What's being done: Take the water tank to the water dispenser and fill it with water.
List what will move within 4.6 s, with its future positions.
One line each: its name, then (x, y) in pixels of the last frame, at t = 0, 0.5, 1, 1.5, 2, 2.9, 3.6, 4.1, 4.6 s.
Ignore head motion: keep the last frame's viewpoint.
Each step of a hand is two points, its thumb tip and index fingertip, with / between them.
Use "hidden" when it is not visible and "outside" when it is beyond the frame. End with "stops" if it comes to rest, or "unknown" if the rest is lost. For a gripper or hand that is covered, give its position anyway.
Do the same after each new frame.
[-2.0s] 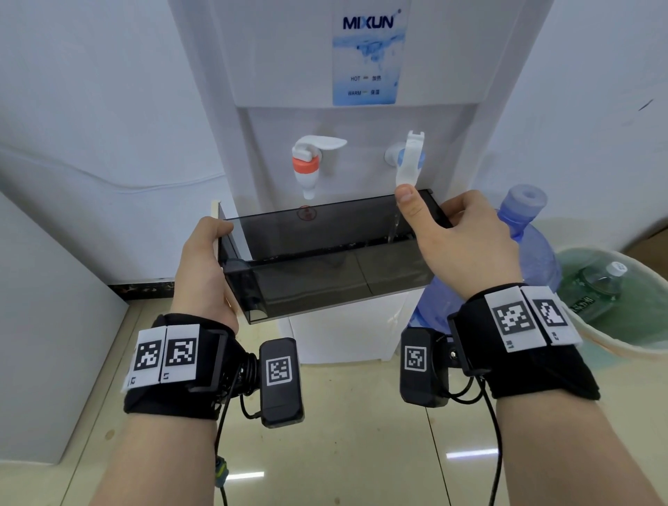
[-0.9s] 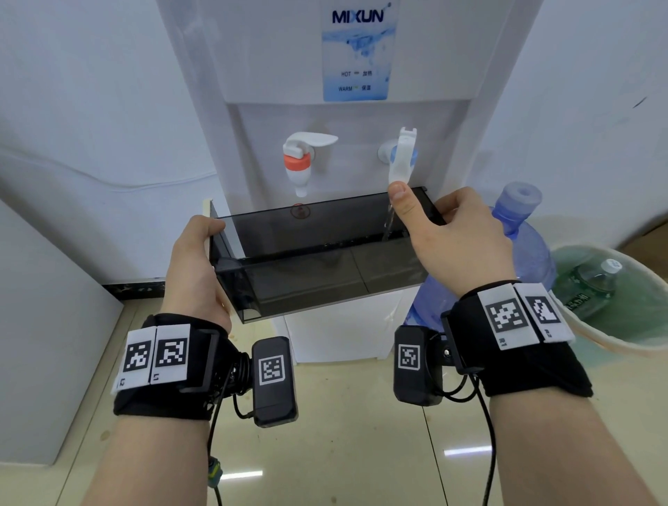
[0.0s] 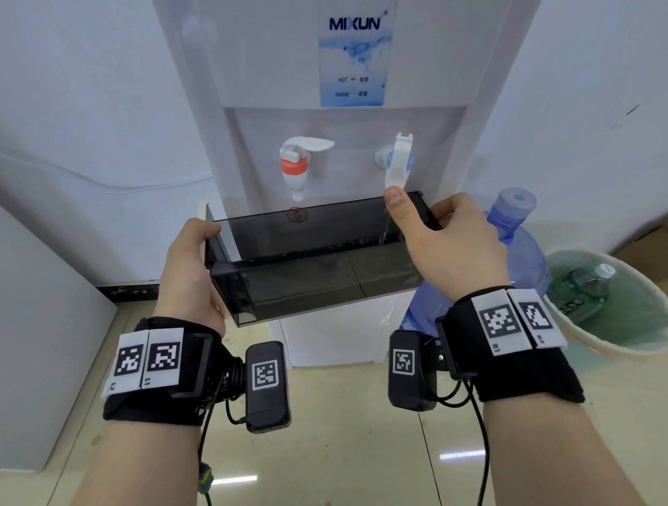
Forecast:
dark transparent water tank: (319, 259) (316, 252) (309, 253) (304, 252) (312, 267) (314, 270) (318, 275) (309, 273) (309, 271)
white lever of the blue tap: (400, 161) (399, 154) (391, 153) (384, 151) (392, 171) (393, 174) (398, 181) (391, 177) (391, 175)
left hand: (220, 226)/(242, 231) (217, 220)/(236, 221) (206, 220)/(227, 228) (203, 220)/(225, 227) (215, 235)/(236, 237) (214, 239)/(234, 241) (219, 241)/(241, 249) (212, 239)/(232, 249) (210, 238)/(233, 245)
right hand: (394, 187)/(426, 214) (392, 180)/(425, 209) (385, 180)/(417, 207) (377, 178)/(412, 205) (386, 196)/(419, 225) (387, 201)/(421, 224) (391, 208)/(422, 230) (385, 204)/(418, 227) (385, 202)/(417, 227)

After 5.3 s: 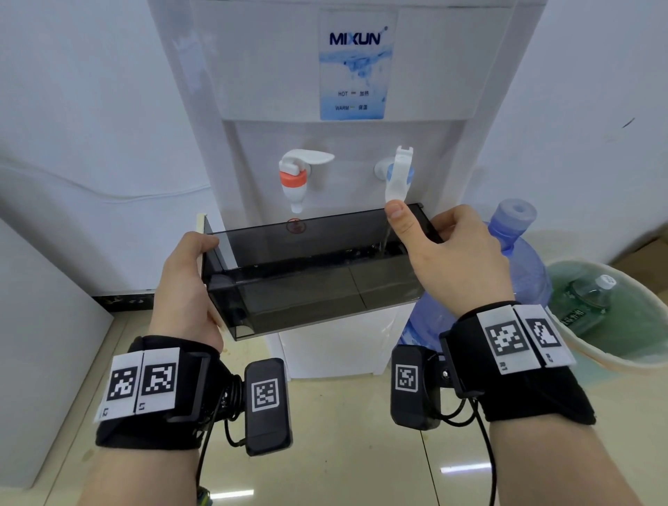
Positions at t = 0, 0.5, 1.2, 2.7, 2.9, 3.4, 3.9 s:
dark transparent water tank: (316, 271) (319, 273) (322, 277) (325, 276) (328, 276) stops
white lever of the blue tap: (400, 174) (402, 178) (407, 182) (409, 182) (411, 181) (415, 181) (416, 183)
left hand: (218, 238)/(240, 246) (222, 241)/(244, 248) (224, 244)/(246, 247) (227, 243)/(249, 250) (233, 243)/(252, 248) stops
right hand: (394, 200)/(427, 228) (397, 205)/(428, 230) (401, 209)/(432, 236) (403, 208)/(434, 233) (406, 207)/(436, 233) (409, 207)/(439, 233) (411, 209)/(442, 235)

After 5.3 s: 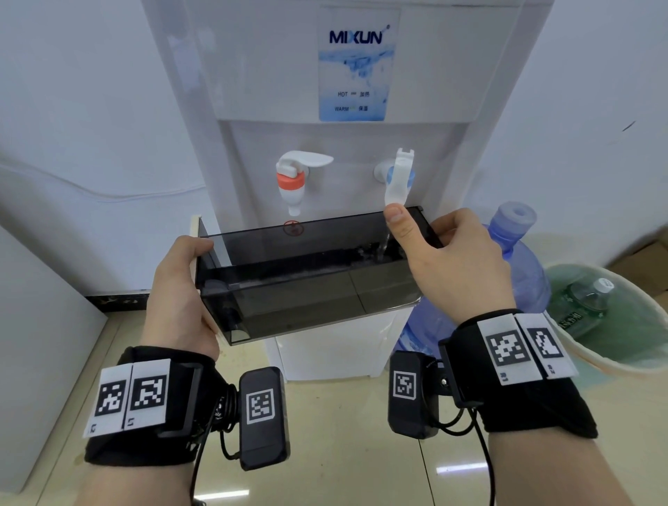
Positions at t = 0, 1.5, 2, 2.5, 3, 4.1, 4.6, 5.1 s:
dark transparent water tank: (313, 274) (313, 271) (309, 284) (313, 274) (319, 270) (311, 281) (306, 289) (303, 296)
white lever of the blue tap: (400, 176) (399, 171) (394, 187) (399, 177) (405, 171) (394, 183) (389, 192) (385, 199)
left hand: (213, 240)/(237, 249) (212, 236)/(236, 244) (208, 250)/(232, 258) (213, 239)/(236, 247) (219, 236)/(242, 246) (208, 246)/(230, 255) (204, 254)/(223, 264) (200, 262)/(220, 273)
right hand: (395, 203)/(427, 232) (393, 199)/(426, 225) (388, 214)/(421, 239) (394, 205)/(425, 231) (399, 200)/(431, 224) (389, 210)/(421, 234) (384, 219)/(418, 242) (381, 226)/(414, 250)

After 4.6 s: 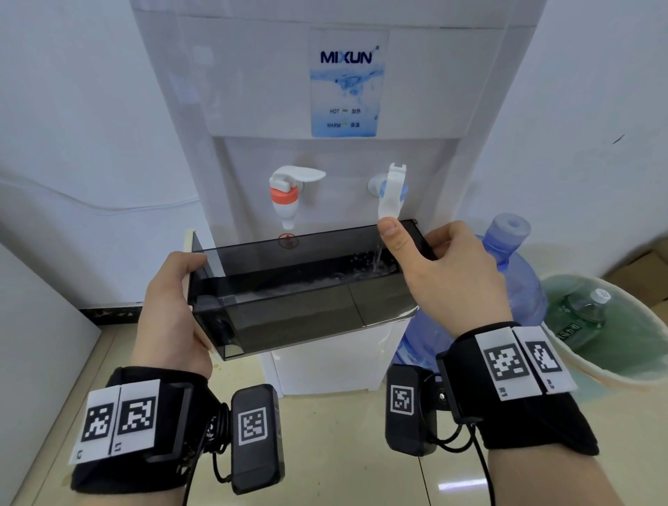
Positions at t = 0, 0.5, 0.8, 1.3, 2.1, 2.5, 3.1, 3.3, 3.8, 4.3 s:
dark transparent water tank: (307, 288) (304, 295) (306, 294) (312, 294) (314, 286) (311, 281) (312, 274) (313, 274) (322, 276) (322, 277)
white lever of the blue tap: (392, 191) (389, 198) (390, 197) (399, 197) (400, 190) (397, 183) (398, 175) (399, 174) (407, 177) (408, 179)
left hand: (205, 252)/(224, 262) (201, 259)/(221, 271) (202, 259)/(224, 268) (212, 255)/(232, 268) (212, 253)/(231, 259) (212, 246)/(233, 258) (211, 239)/(233, 252) (213, 238)/(233, 251) (222, 242)/(241, 251) (222, 244)/(245, 253)
right hand: (387, 218)/(421, 242) (384, 226)/(417, 250) (385, 224)/(419, 247) (394, 226)/(427, 250) (393, 219)/(425, 243) (392, 210)/(425, 239) (393, 204)/(425, 229) (394, 203)/(426, 228) (401, 205)/(434, 230) (403, 206)/(434, 233)

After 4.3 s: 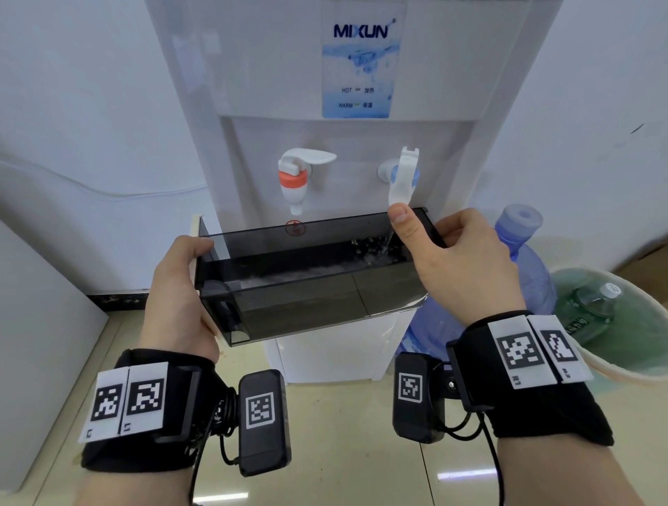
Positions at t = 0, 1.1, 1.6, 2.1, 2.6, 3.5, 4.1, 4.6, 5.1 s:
dark transparent water tank: (315, 274) (305, 287) (303, 287) (303, 287) (298, 284) (301, 277) (300, 270) (277, 271) (268, 300)
white lever of the blue tap: (404, 175) (395, 190) (392, 189) (391, 188) (386, 183) (390, 175) (388, 166) (359, 171) (344, 207)
left hand: (213, 239)/(237, 249) (201, 249)/(221, 261) (199, 248)/(219, 259) (199, 248)/(223, 264) (193, 245)/(217, 257) (194, 241)/(214, 253) (192, 232)/(211, 247) (167, 233)/(190, 249) (168, 261)/(183, 273)
right hand: (399, 203)/(429, 231) (388, 218)/(421, 243) (386, 218)/(419, 243) (385, 215)/(420, 240) (379, 212)/(416, 237) (382, 202)/(418, 230) (380, 191)/(383, 220) (352, 189)/(345, 213) (339, 219)/(335, 236)

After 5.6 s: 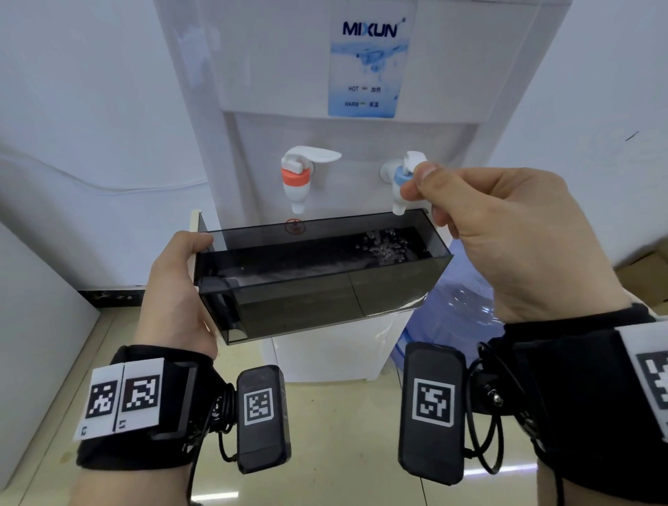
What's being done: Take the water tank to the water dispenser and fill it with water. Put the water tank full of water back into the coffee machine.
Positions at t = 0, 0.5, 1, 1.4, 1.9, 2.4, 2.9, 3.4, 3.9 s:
dark transparent water tank: (317, 273) (150, 338) hidden hidden hidden hidden hidden hidden hidden
left hand: (210, 234)/(230, 250) outside unknown
right hand: (422, 158)/(406, 192) (418, 204)/(412, 240) unknown

